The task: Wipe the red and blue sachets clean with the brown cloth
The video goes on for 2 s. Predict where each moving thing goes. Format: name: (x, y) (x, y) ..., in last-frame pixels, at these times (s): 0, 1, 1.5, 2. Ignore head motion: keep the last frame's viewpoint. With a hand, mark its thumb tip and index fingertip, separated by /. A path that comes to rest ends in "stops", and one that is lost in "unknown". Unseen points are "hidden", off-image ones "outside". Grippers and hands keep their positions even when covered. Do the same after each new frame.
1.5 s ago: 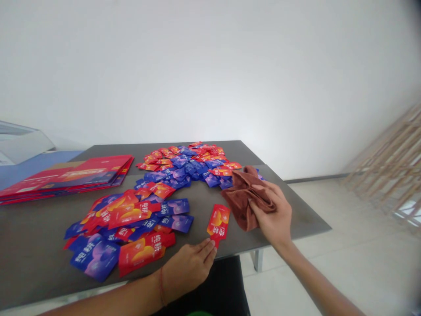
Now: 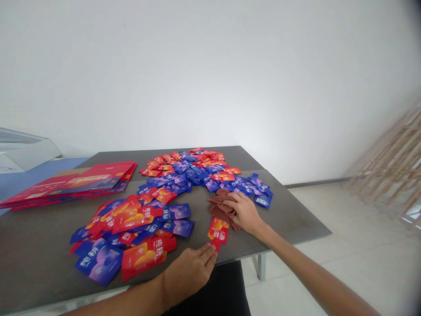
brown cloth: (224, 208) (258, 208) (260, 210) (259, 211)
red sachet: (218, 232) (221, 230) (192, 200) hidden
left hand: (209, 265)/(217, 256) (226, 235)/(228, 236) (182, 204)/(199, 194) (138, 199)/(152, 198)
right hand: (230, 212)/(221, 206) (267, 207)/(269, 202) stops

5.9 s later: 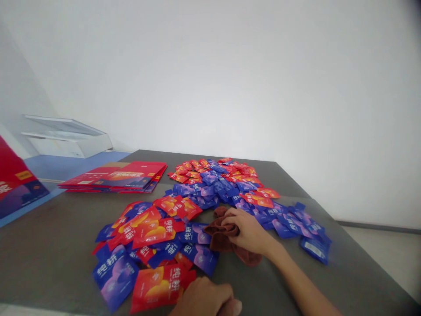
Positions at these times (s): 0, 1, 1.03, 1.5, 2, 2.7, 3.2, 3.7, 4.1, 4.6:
brown cloth: (229, 235) (229, 235) (229, 235) (228, 236) (228, 235) (234, 237) (271, 253) (290, 270) stops
red sachet: hidden hidden hidden hidden hidden (209, 225) (226, 289) (224, 284) (226, 289) (228, 287)
right hand: (227, 232)/(222, 229) (230, 234)/(222, 231) (230, 234)/(222, 231) (232, 234)/(222, 231) (230, 233)/(221, 231) (231, 233)/(224, 232) (277, 253)/(273, 241) (294, 269)/(295, 259) stops

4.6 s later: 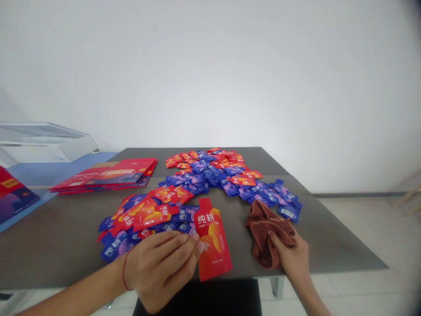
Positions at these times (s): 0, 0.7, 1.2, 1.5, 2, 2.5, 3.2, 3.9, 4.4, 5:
brown cloth: (268, 233) (267, 233) (266, 232) (267, 231) (281, 221) (268, 207) (228, 229) (227, 235) (238, 213) (279, 225)
red sachet: (212, 241) (222, 232) (227, 234) (230, 232) (229, 231) (231, 232) (227, 248) (229, 239) (230, 234) (230, 233)
left hand: (193, 256)/(202, 249) (208, 233)/(206, 241) (224, 222)/(223, 227) (218, 239)/(222, 241) (222, 270)/(225, 258) (225, 273)/(228, 263) (225, 270)/(226, 264) (226, 271)/(226, 265) (224, 271)/(226, 264) (223, 259)/(236, 254)
right hand: (269, 230)/(273, 222) (270, 230)/(271, 221) (269, 230)/(271, 220) (269, 229)/(271, 220) (281, 218)/(284, 208) (269, 212)/(265, 201) (236, 231)/(226, 225) (235, 243)/(222, 234) (245, 214)/(235, 208) (285, 222)/(287, 216)

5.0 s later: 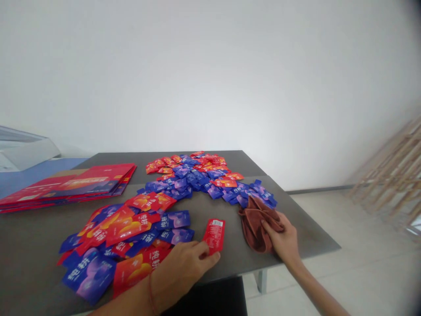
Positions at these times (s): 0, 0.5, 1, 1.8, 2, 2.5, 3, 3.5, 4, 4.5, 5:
brown cloth: (259, 223) (257, 224) (256, 225) (233, 214) (216, 237) (224, 217) (213, 235) (219, 225) (224, 218) (245, 205) (261, 206)
red sachet: (214, 237) (214, 231) (217, 245) (220, 239) (220, 239) (221, 239) (220, 241) (219, 244) (220, 239) (223, 234) (222, 233)
left hand: (206, 264)/(219, 257) (201, 235)/(201, 228) (197, 275)/(207, 264) (214, 269)/(219, 257) (211, 268)/(218, 260) (213, 268)/(219, 255) (213, 268)/(220, 257) (214, 268)/(220, 254) (214, 267)/(219, 255) (214, 269)/(219, 255) (211, 270)/(219, 256)
right hand: (263, 220)/(265, 214) (263, 220)/(263, 214) (260, 222)/(259, 215) (237, 222)/(230, 210) (222, 242)/(212, 231) (232, 218)/(223, 212) (219, 243)/(210, 235) (227, 230)/(218, 221) (233, 221)/(223, 214) (250, 200)/(249, 194) (268, 205)/(271, 198)

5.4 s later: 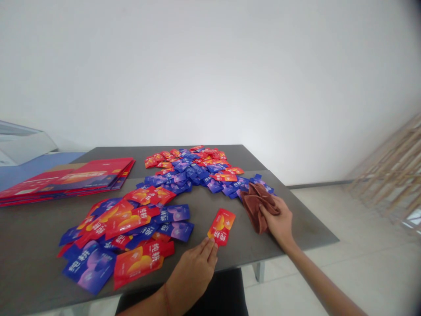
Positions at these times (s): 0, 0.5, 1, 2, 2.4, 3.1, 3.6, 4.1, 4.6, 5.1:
red sachet: (222, 227) (222, 227) (224, 222) (226, 229) (226, 232) (211, 220) (144, 194) hidden hidden hidden
left hand: (210, 262)/(218, 248) (209, 260)/(217, 249) (229, 245)/(221, 230) (220, 247)/(218, 224) (220, 252)/(218, 227) (199, 235)/(204, 213) (144, 206)/(145, 189) (154, 196)/(153, 190) (228, 248)/(238, 237) (232, 249)/(242, 233)

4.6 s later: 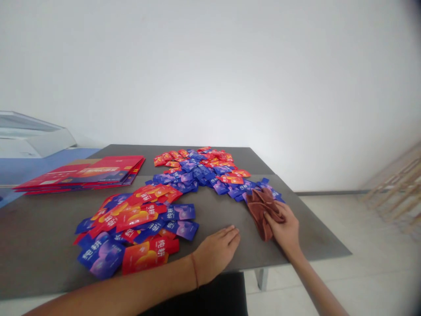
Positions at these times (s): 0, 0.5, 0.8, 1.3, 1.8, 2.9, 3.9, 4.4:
blue sachet: hidden hidden hidden hidden hidden (234, 195) (225, 233) (225, 231)
left hand: (231, 250)/(242, 240) (236, 252)/(246, 236) (233, 251)/(246, 236) (232, 250)/(246, 236) (235, 248)/(246, 237) (226, 202)/(226, 202) (223, 217)/(222, 215) (219, 271)/(224, 262)
right hand: (267, 211)/(267, 205) (265, 212)/(267, 206) (265, 212)/(267, 205) (265, 211)/(266, 204) (267, 211)/(268, 205) (267, 212)/(267, 205) (267, 212)/(267, 205) (255, 217)/(256, 203)

